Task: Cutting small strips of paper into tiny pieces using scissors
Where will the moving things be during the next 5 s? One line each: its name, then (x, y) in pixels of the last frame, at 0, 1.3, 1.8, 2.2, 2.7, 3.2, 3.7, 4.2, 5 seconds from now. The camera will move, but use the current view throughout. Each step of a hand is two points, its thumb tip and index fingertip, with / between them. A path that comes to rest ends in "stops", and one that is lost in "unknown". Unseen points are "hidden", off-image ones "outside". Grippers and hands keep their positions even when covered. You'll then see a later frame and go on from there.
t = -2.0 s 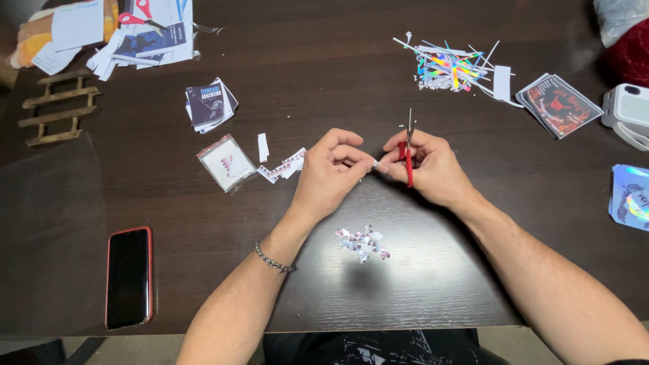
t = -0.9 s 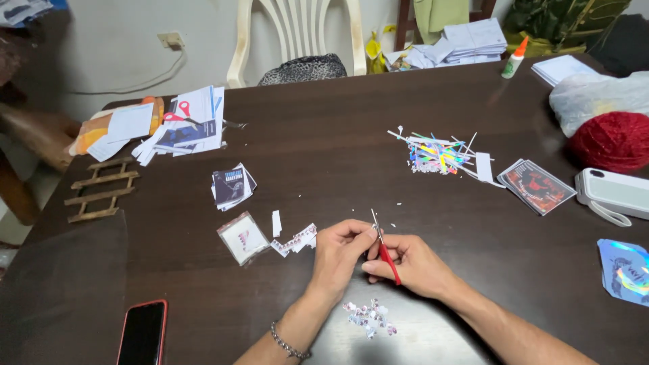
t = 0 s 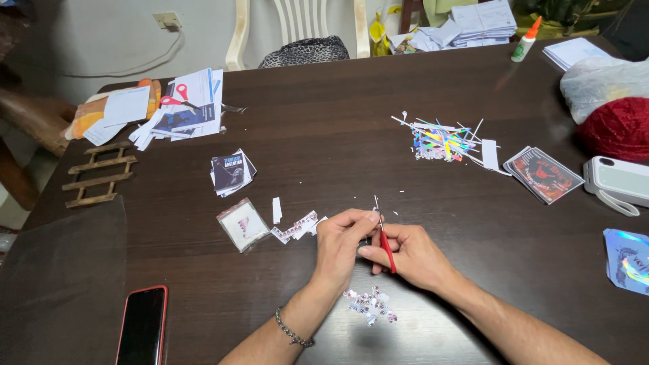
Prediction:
red-handled scissors: (383, 236) (387, 238) (385, 235) (383, 235) (384, 236) (385, 237) (385, 237) (384, 236) (405, 225)
tiny printed paper piece: (376, 212) (363, 206) (372, 212) stops
left hand: (377, 216)/(381, 220) (362, 209)/(360, 203) (372, 215)/(368, 206) (371, 214)/(367, 206) (365, 212)/(355, 200) (362, 207)/(342, 194) (367, 210)/(368, 208) (369, 212)/(371, 210) (365, 240)/(369, 236)
right hand: (363, 253)/(371, 256) (370, 264)/(372, 254) (367, 258)/(374, 257) (366, 259)/(375, 258) (368, 257)/(380, 260) (368, 258)/(383, 263) (369, 258)/(382, 262) (368, 255)/(382, 260) (389, 251)/(399, 251)

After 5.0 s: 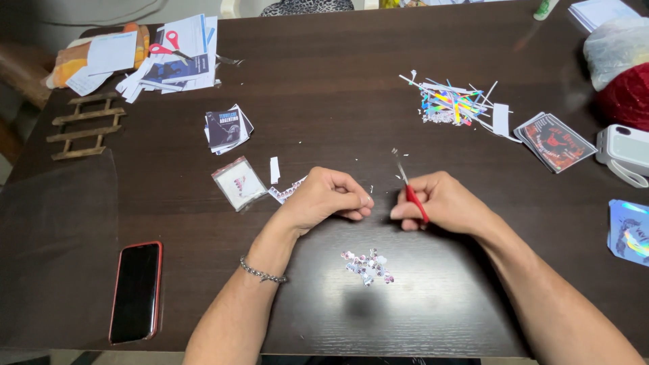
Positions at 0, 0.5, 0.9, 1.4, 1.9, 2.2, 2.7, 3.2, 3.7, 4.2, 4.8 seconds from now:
red-handled scissors: (409, 191) (394, 201) (388, 200) (386, 201) (386, 198) (386, 199) (387, 199) (387, 199) (395, 197) (390, 202) (390, 202)
left hand: (366, 204)/(371, 200) (364, 180)/(368, 171) (374, 178)/(368, 166) (371, 173)/(365, 165) (375, 181)/(366, 167) (375, 179)/(370, 172) (375, 180)/(373, 172) (375, 181)/(373, 173) (367, 175)/(369, 168) (370, 176)/(365, 162) (368, 177)/(362, 162)
right hand: (391, 217)/(400, 217) (377, 228)/(385, 226) (367, 222)/(378, 223) (366, 224)/(374, 224) (366, 217)/(375, 222) (366, 220)/(376, 222) (365, 218)/(376, 222) (363, 221)/(374, 221) (376, 220)/(380, 220) (372, 225)/(376, 225) (374, 225)/(384, 229)

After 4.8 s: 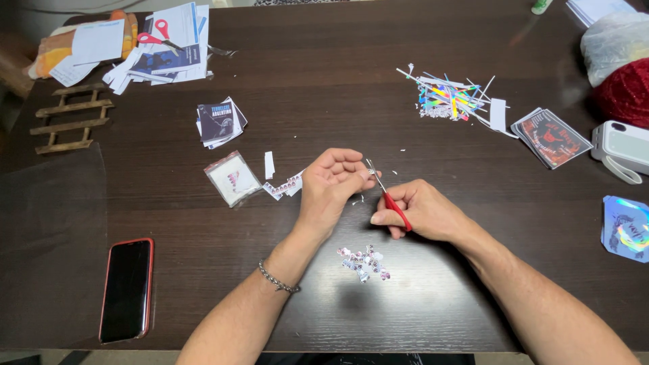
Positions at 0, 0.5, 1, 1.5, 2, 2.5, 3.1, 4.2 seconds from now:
red-handled scissors: (387, 198) (397, 184) (414, 171) (415, 170) (389, 201) (385, 200) (383, 202) (395, 189)
tiny printed paper piece: (371, 172) (371, 168) (378, 181) (380, 182) (377, 180) (368, 172) (371, 177) hidden
left hand: (366, 173)/(360, 158) (365, 170)/(357, 148) (374, 185)/(366, 155) (377, 188)/(380, 182) (378, 182)/(381, 183) (367, 172)/(370, 172) (367, 178)/(372, 177) (370, 185)/(374, 184)
right hand: (371, 221)/(381, 225) (375, 205)/(376, 187) (384, 187)/(391, 164) (386, 187)/(391, 167) (380, 226)/(378, 224) (370, 227)/(368, 217) (365, 226)/(366, 218) (374, 209)/(382, 211)

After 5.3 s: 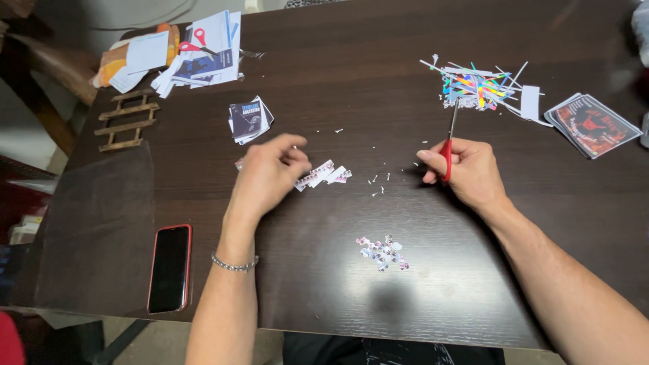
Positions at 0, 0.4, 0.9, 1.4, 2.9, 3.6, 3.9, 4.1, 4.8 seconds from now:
red-handled scissors: (448, 146) (448, 147) (454, 144) (423, 172) (393, 201) (393, 202) (391, 200) (388, 206) (390, 200)
small printed paper strip: hidden hidden (304, 143) (397, 193) (393, 171) (388, 175) (370, 173) (371, 169) (378, 174)
left hand: (304, 169)/(305, 145) (301, 182)/(309, 165) (294, 153)/(299, 138) (384, 194)/(388, 203) (379, 180)/(383, 180) (376, 184)/(379, 183) (367, 175)/(373, 176) (369, 172)/(374, 172) (378, 177)/(383, 179)
right hand: (423, 155)/(426, 160) (422, 157)/(425, 161) (420, 153)/(423, 152) (397, 199)/(395, 184) (375, 222)/(381, 214) (375, 228)/(379, 222) (372, 226)/(380, 227) (373, 231)/(380, 222) (371, 222)/(375, 219)

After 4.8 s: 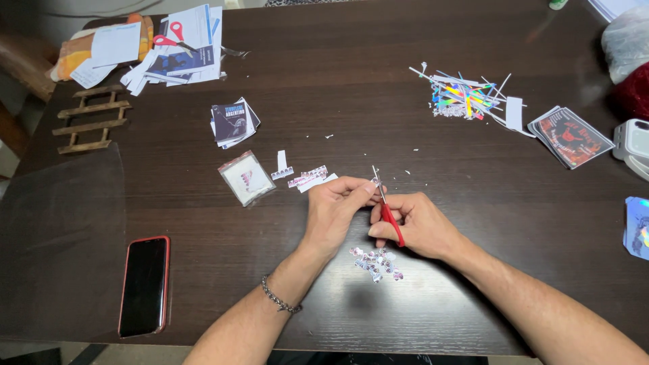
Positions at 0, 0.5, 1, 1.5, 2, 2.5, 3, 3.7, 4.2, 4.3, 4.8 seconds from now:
left hand: (374, 185)/(379, 186) (373, 185)/(377, 185) (368, 185)/(373, 185) (365, 183)/(370, 183) (358, 182)/(359, 176) (366, 184)/(363, 173) (368, 184)/(362, 173) (366, 184)/(358, 172) (365, 186)/(355, 168) (364, 185)/(354, 168) (369, 187)/(361, 174)
right hand: (367, 231)/(369, 227) (366, 228)/(374, 231) (364, 231)/(381, 237) (363, 237)/(381, 240) (374, 232)/(383, 232) (364, 234)/(371, 230) (363, 232)/(373, 230) (365, 232)/(382, 235) stops

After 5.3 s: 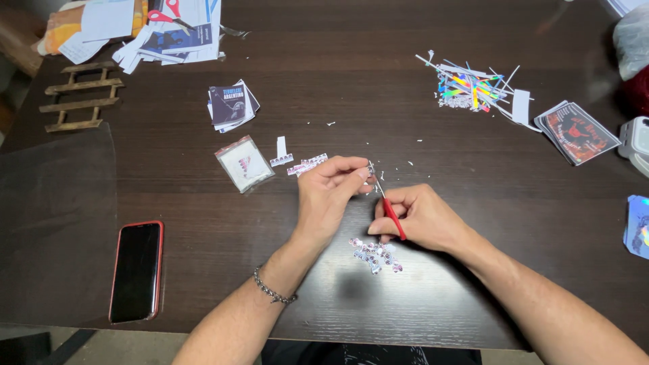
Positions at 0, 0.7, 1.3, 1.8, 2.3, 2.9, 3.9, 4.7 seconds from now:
small printed paper strip: (370, 169) (373, 172) (361, 167) (367, 168) (373, 180) (373, 180) (367, 183) (370, 187)
left hand: (367, 172)/(366, 162) (369, 176)/(364, 165) (355, 166)/(346, 154) (364, 172)/(362, 158) (369, 181)/(359, 165) (369, 182)/(356, 166) (362, 185)/(356, 155) (365, 189)/(355, 162)
right hand: (366, 232)/(375, 229) (366, 223)/(381, 226) (370, 223)/(383, 225) (373, 230)/(377, 220) (369, 232)/(377, 227) (369, 231)/(383, 234) (378, 238)/(389, 232) (376, 240)/(386, 237)

